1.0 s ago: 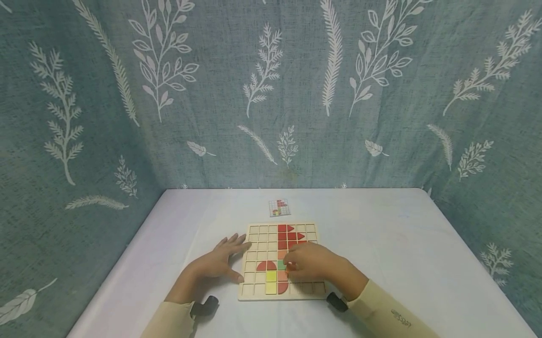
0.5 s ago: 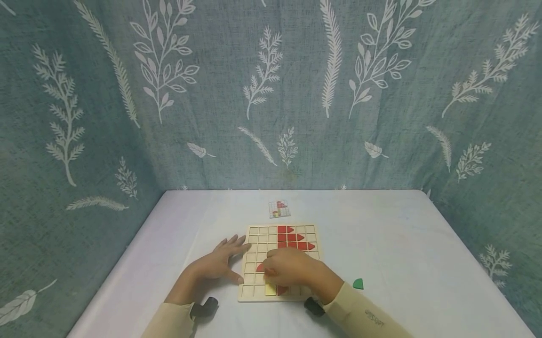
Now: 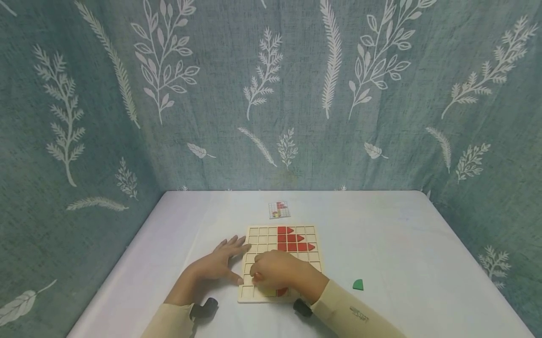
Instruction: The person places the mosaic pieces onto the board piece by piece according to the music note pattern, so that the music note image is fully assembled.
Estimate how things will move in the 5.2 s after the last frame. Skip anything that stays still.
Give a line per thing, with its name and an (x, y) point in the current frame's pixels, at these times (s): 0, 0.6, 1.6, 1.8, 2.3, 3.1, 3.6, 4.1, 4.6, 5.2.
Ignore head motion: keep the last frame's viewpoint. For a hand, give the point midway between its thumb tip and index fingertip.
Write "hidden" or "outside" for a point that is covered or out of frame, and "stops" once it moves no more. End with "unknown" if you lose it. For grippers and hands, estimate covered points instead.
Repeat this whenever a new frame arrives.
green quarter-circle mosaic tile: (358, 285) (358, 285) (358, 285) (358, 285) hidden hidden (358, 285) (356, 277) (353, 273) (349, 274)
right hand: (247, 279) (249, 281) (252, 282) (253, 281) (279, 274) (322, 269) (346, 279) (349, 280) (345, 274) (342, 276)

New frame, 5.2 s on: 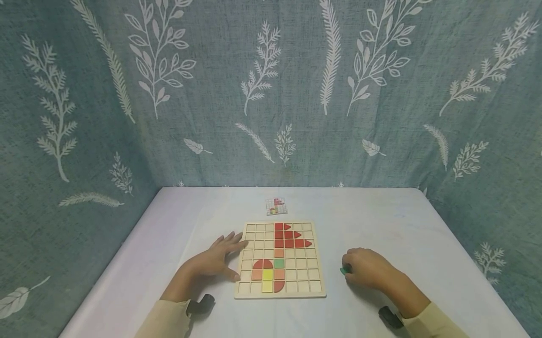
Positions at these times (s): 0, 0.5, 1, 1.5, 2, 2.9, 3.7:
green quarter-circle mosaic tile: (346, 270) (323, 267) (289, 270) (267, 275) (254, 286) stops
right hand: (339, 273) (314, 267) (278, 271) (260, 278) (245, 285) stops

